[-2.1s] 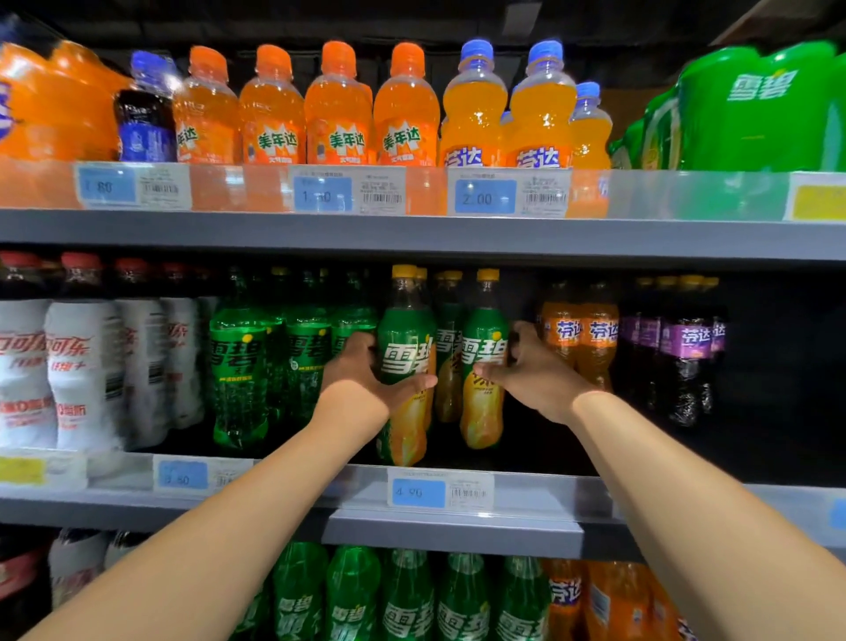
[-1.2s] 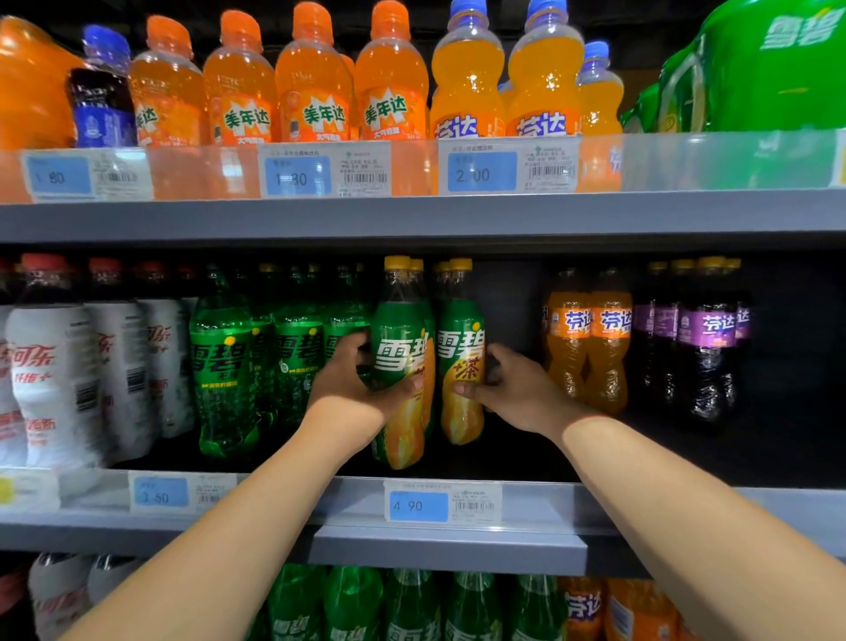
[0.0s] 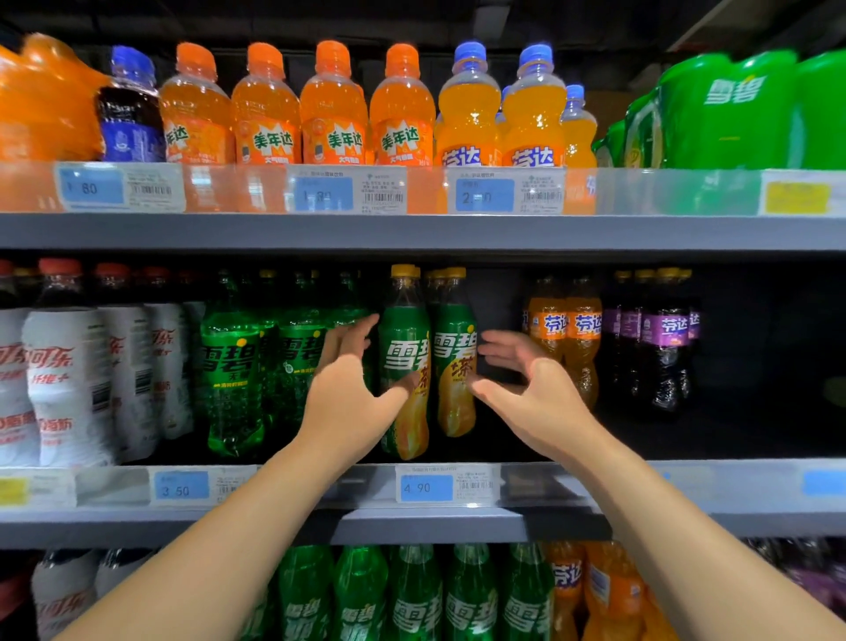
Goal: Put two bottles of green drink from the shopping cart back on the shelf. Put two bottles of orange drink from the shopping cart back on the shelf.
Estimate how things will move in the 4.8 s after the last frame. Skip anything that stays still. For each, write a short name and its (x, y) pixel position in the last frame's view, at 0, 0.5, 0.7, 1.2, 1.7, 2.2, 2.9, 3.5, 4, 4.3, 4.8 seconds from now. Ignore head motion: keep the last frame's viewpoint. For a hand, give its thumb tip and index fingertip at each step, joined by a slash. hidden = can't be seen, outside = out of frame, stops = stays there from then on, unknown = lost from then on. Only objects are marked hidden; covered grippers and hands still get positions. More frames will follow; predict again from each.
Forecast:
left hand: (411, 373)/(372, 315) (389, 418)/(376, 358) (386, 413)/(373, 360) (316, 508)/(305, 420) unknown
right hand: (466, 380)/(479, 335) (425, 420)/(431, 366) (421, 426)/(426, 374) (414, 495)/(416, 421) outside unknown

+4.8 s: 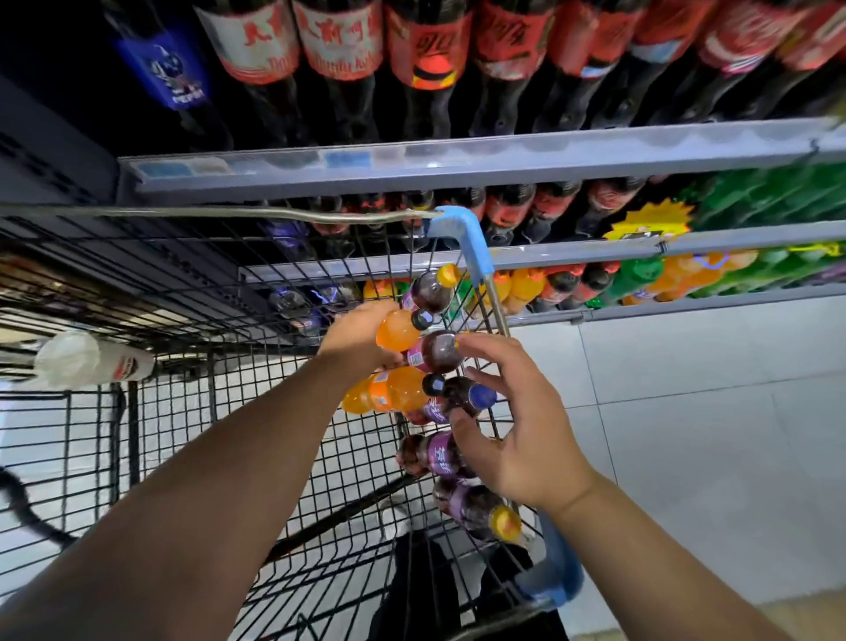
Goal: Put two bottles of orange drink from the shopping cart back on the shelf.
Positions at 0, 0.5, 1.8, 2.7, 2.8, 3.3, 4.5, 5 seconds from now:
orange Fanta bottle with black cap: (397, 330) (334, 317) (427, 365) (448, 360) (473, 346) outside hidden hidden
orange Fanta bottle with black cap: (393, 390) (393, 390) (392, 390) (320, 367) (354, 351) hidden hidden hidden
left hand: (402, 359)/(398, 303) (350, 340)/(326, 282) (407, 414)/(414, 372) (316, 340)/(321, 297) (340, 317)/(354, 265) unknown
right hand: (455, 404)/(459, 341) (432, 414)/(443, 350) (409, 431)/(434, 343) (441, 426)/(481, 314) (476, 425)/(519, 302) unknown

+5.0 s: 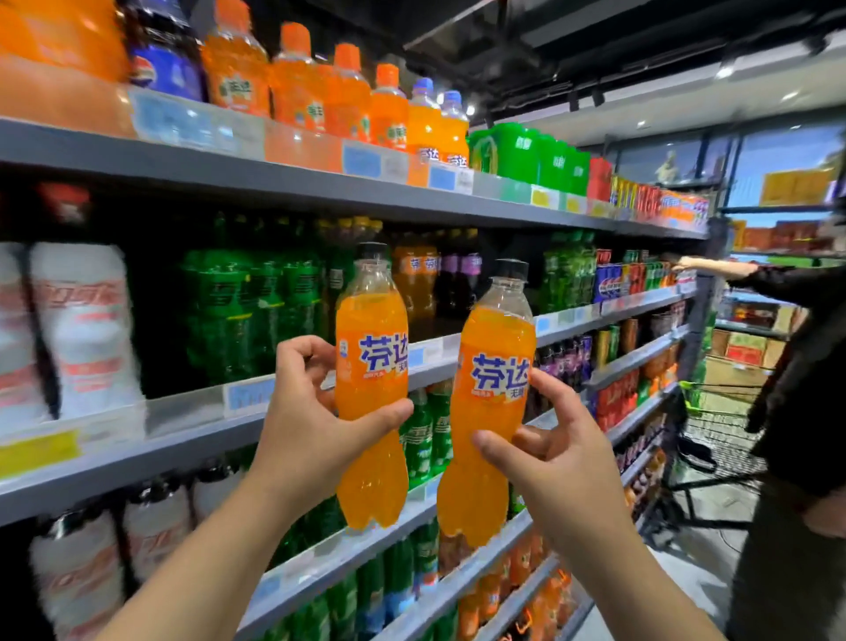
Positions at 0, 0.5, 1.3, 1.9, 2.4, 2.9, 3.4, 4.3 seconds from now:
orange Fanta bottle with black cap: (488, 403) (544, 333) (527, 267) (508, 277) (458, 280) (450, 279) stops
orange Fanta bottle with black cap: (371, 387) (459, 333) (471, 263) (463, 282) (429, 282) (424, 282) (416, 284) (426, 281)
left hand: (412, 414)/(343, 347) (502, 345)/(439, 299) (498, 288)/(470, 240) (481, 292)/(474, 258) (452, 290)/(432, 268) (458, 289)/(411, 273) (450, 297)/(410, 275) (452, 294)/(430, 282)
right hand: (479, 446)/(518, 375) (540, 359)/(561, 311) (517, 291)/(527, 259) (504, 301)/(508, 270) (459, 289)/(450, 276) (450, 296)/(447, 292) (449, 295)/(443, 294) (449, 296)/(449, 291)

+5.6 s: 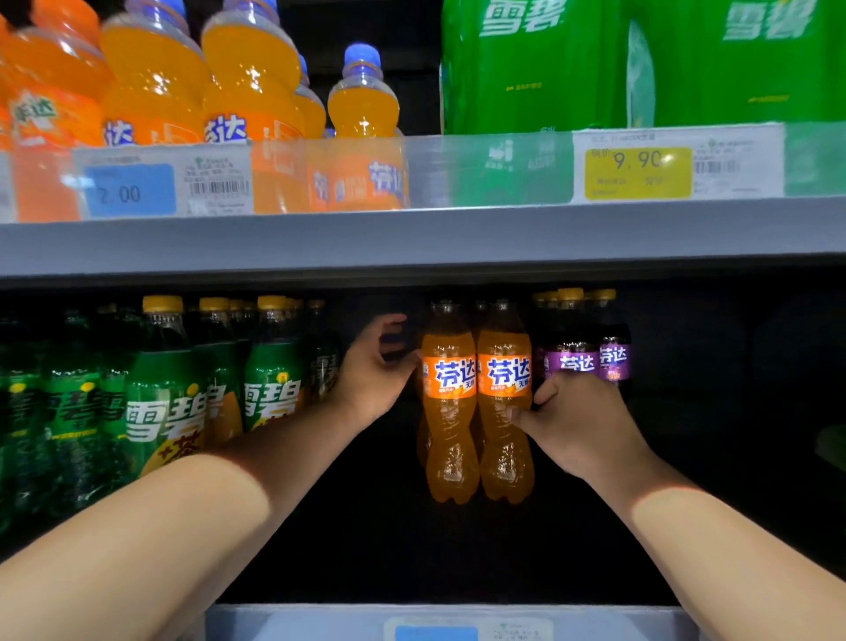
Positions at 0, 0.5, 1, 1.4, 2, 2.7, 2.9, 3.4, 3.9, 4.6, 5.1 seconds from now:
orange Fanta bottle with black cap: (427, 386) (423, 381) (409, 390) (414, 390) (422, 389) hidden hidden hidden hidden hidden (297, 526)
left hand: (421, 356)/(408, 317) (432, 376)/(417, 326) (415, 373)/(394, 325) (419, 374)/(399, 326) (426, 368)/(413, 329) (466, 441)/(438, 376) (451, 439)/(424, 373) (459, 442)/(433, 375) (464, 441)/(426, 362) (419, 501)/(401, 421) outside
right hand: (503, 407)/(529, 416) (505, 392)/(530, 389) (501, 405)/(528, 394) (500, 428)/(522, 412) (493, 423)/(517, 405) (489, 428)/(513, 397) (495, 431)/(506, 402) (502, 428)/(501, 403) (500, 430)/(506, 407) (502, 511)/(496, 425) outside

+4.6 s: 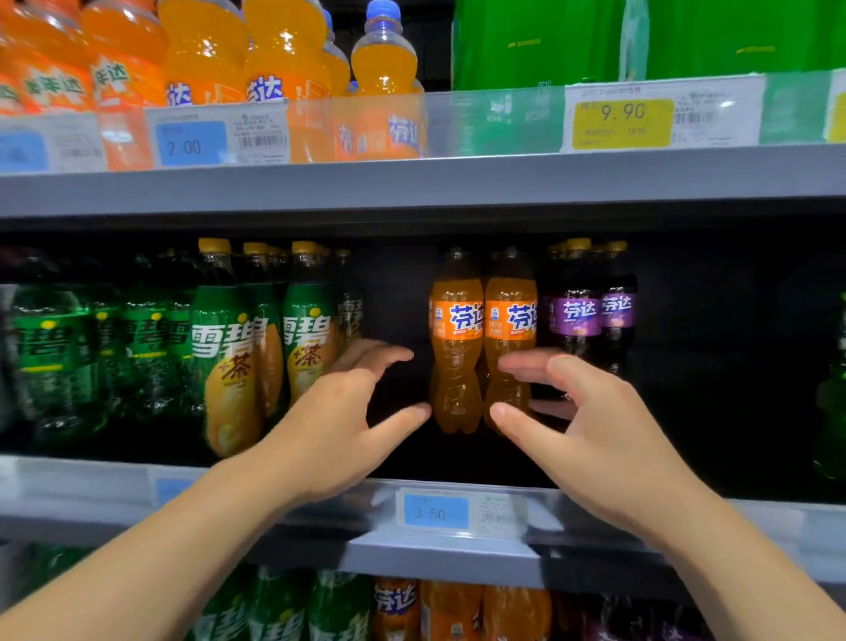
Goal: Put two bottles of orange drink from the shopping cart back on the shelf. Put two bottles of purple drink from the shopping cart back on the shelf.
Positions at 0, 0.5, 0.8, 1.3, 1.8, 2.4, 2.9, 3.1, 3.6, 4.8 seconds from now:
left hand: (427, 406)/(415, 347) (69, 619)/(100, 475) outside unknown
right hand: (491, 410)/(493, 348) outside/(186, 507) outside unknown

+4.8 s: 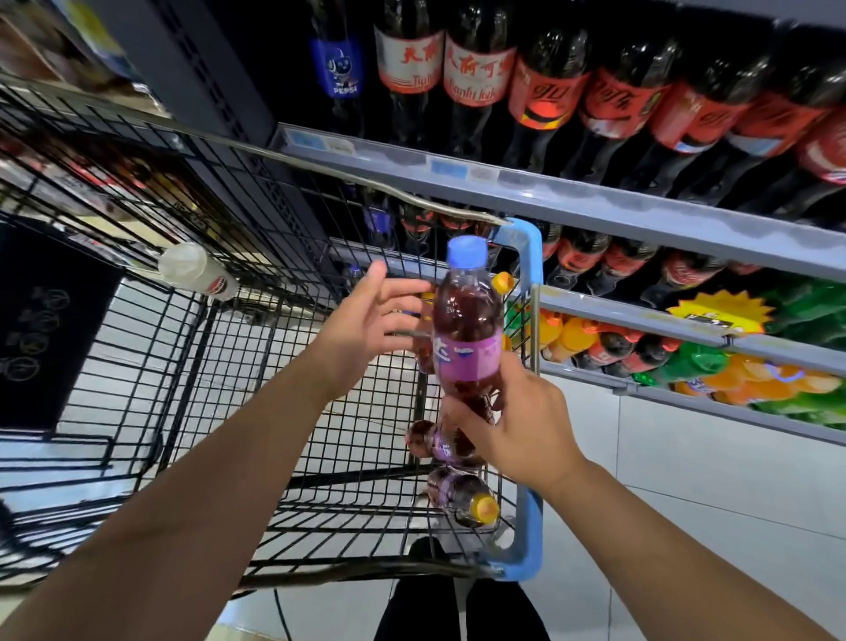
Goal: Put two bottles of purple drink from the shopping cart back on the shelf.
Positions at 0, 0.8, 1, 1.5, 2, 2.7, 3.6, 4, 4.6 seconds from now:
purple Fanta bottle with blue cap: (468, 346) (492, 331) (489, 333) (557, 289) hidden hidden hidden hidden hidden
purple Fanta bottle with yellow cap: (424, 352) (448, 346) (423, 334) (389, 242) hidden hidden hidden hidden hidden
left hand: (404, 269)/(431, 293) (466, 367)/(457, 357) (442, 361)/(418, 327) (420, 270)/(393, 205) unknown
right hand: (445, 400)/(470, 365) (461, 382)/(484, 358) (458, 381)/(476, 357) (523, 352)/(545, 295) unknown

